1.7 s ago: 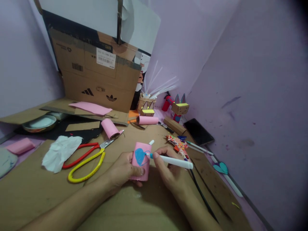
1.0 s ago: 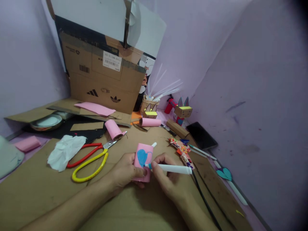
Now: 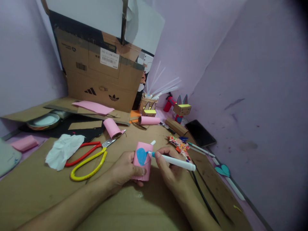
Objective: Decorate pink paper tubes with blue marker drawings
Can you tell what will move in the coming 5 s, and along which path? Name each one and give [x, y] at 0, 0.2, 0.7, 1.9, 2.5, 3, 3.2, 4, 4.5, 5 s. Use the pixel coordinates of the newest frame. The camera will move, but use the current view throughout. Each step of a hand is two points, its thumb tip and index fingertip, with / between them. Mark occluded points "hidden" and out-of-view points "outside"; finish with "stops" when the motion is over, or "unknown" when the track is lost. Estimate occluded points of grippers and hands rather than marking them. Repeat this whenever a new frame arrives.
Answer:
right hand: [156, 153]/[156, 157] [158, 153]/[158, 158] [159, 153]/[158, 158] [154, 159]/[154, 166] [159, 153]/[158, 158] [155, 157]/[156, 164] [154, 159]/[155, 167] [160, 153]/[159, 158] [157, 155]/[158, 162] [157, 156]/[158, 162]

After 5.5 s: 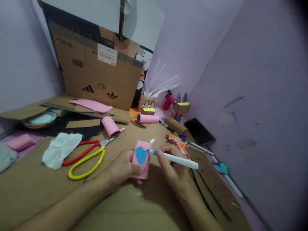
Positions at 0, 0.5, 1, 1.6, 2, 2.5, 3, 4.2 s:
right hand: [159, 150]/[158, 156] [155, 155]/[156, 162] [161, 150]/[160, 155] [157, 151]/[157, 158] [154, 156]/[155, 164] [160, 150]/[160, 156] [158, 151]/[158, 158] [159, 150]/[158, 156]

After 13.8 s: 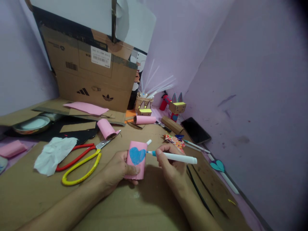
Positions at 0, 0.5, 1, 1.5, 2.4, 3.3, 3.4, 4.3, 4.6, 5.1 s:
white marker with blue tip: [173, 157] [170, 157] [170, 158] [171, 157] [171, 161] [164, 164] [164, 165] [167, 160] [165, 161] [161, 165]
right hand: [157, 149]/[157, 155] [154, 151]/[155, 158] [154, 151]/[155, 158] [155, 150]/[155, 156] [153, 154]/[154, 161] [147, 159]/[147, 165] [147, 159]/[147, 165] [152, 152]/[151, 156] [149, 154]/[149, 158] [144, 161]/[145, 167]

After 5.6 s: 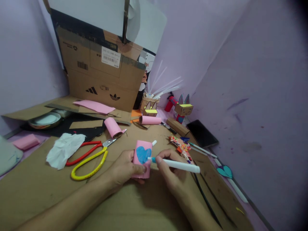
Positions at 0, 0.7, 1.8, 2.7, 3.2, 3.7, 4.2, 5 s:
pink paper tube with blue heart: [142, 158] [148, 160] [151, 163] [158, 160] [154, 159] [152, 159] [155, 151] [151, 151]
white marker with blue tip: [175, 164] [172, 150] [174, 162] [183, 147] [184, 150] [183, 153] [183, 156] [183, 155]
left hand: [151, 169]/[149, 164] [154, 180]/[158, 161] [152, 170]/[155, 163] [150, 159]/[159, 156] [155, 172]/[157, 170] [148, 158]/[151, 162] [147, 152]/[144, 152] [146, 151]/[143, 158]
right hand: [158, 156]/[157, 161] [160, 151]/[161, 139] [147, 175]/[154, 150] [169, 151]/[170, 135] [173, 145]/[173, 135] [166, 151]/[171, 137] [164, 148]/[172, 139] [167, 147]/[174, 141]

